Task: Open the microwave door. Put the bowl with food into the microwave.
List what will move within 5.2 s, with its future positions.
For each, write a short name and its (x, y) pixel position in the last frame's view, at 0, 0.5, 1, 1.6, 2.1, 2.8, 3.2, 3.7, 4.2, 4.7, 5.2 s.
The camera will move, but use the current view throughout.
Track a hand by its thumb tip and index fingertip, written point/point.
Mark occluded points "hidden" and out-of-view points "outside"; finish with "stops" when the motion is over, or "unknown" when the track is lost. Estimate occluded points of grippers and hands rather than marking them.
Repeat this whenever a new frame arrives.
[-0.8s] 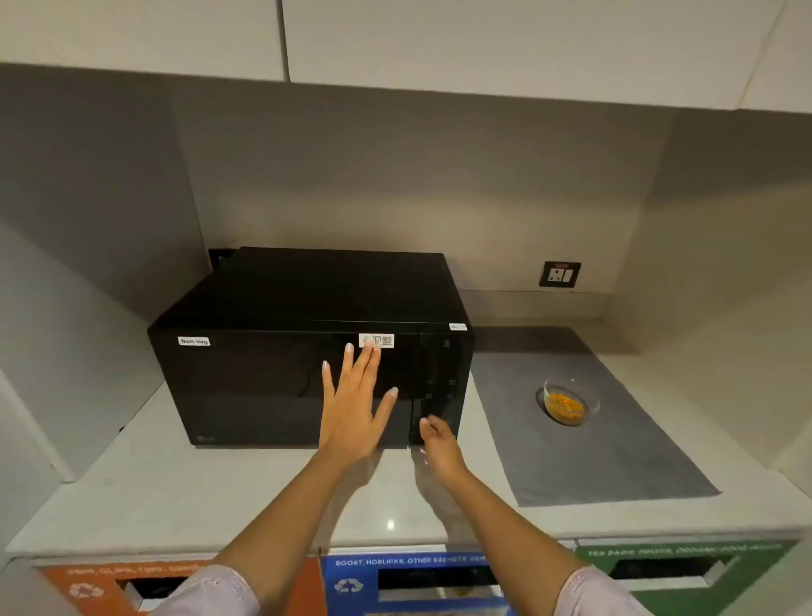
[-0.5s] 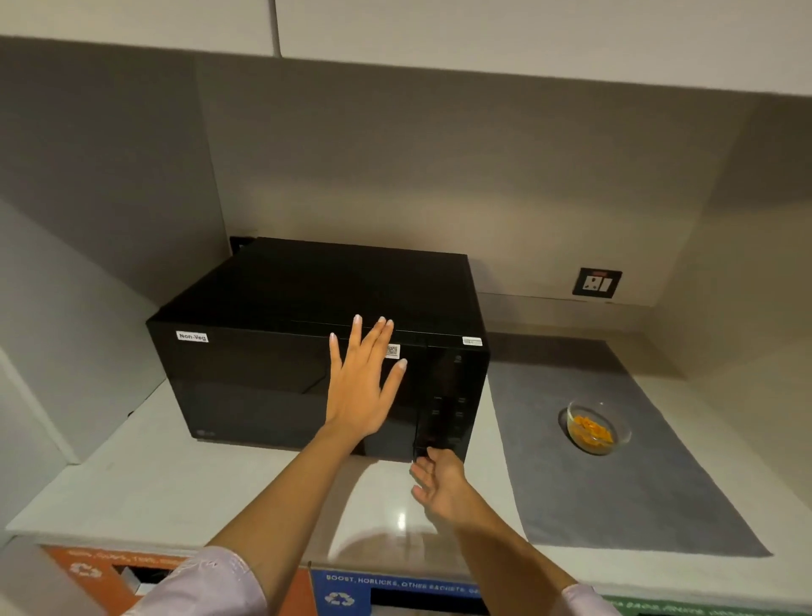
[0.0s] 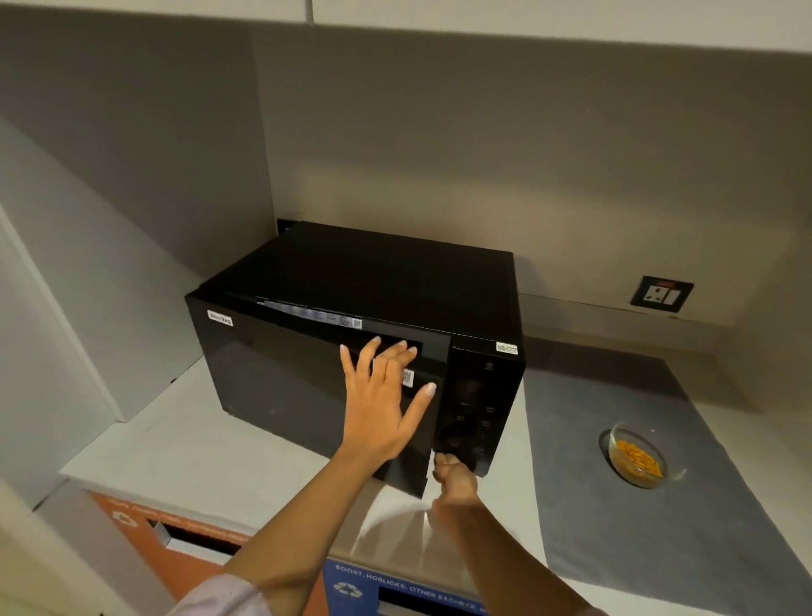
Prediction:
black microwave door: (315, 391) (256, 446) (146, 483) (135, 438) (113, 434) stops
glass bowl with orange food: (641, 456) (641, 456) (641, 456) (641, 456) (641, 456) (641, 456) (641, 456) (642, 454) (638, 456) (599, 478) (450, 526)
left hand: (429, 380)/(414, 349) (241, 421)/(261, 464) (83, 497)/(88, 407) (35, 467)/(8, 395) (102, 527)/(112, 455) (416, 528)/(411, 467) (585, 495)/(566, 444) (637, 461)/(609, 426) (638, 473)/(618, 435) (599, 505)/(595, 460) (430, 564)/(422, 506)
right hand: (440, 468)/(439, 461) (303, 437)/(294, 434) (116, 451)/(132, 416) (50, 479)/(67, 416) (149, 492)/(168, 437) (449, 510)/(468, 463) (611, 491)/(627, 459) (666, 465)/(683, 449) (659, 468)/(669, 458) (622, 485)/(623, 488) (472, 541)/(477, 521)

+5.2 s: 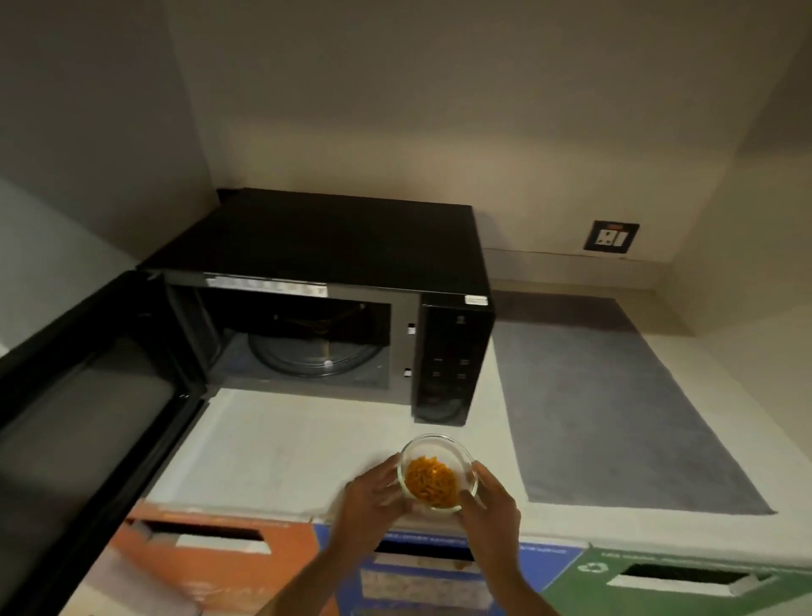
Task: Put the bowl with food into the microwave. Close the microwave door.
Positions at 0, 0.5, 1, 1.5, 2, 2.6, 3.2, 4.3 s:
black microwave door: (82, 432) (82, 432) (82, 432) (82, 432) (82, 432) (82, 432) (90, 461) (305, 393)
glass bowl with orange food: (435, 475) (308, 435) (312, 334) (319, 317) (318, 316) (302, 311) (302, 311) hidden
left hand: (420, 512)/(407, 461) (301, 467)/(280, 418) (299, 345)/(282, 322) (309, 323)/(299, 309) (312, 324)/(302, 307) (259, 360)/(240, 330) outside (285, 377)/(272, 317)
right hand: (458, 485)/(460, 466) (338, 438)/(337, 411) (331, 325)/(335, 323) (338, 309)/(337, 306) (340, 309)/(341, 303) (283, 358)/(280, 335) (78, 368)/(68, 322) (274, 368)/(282, 302)

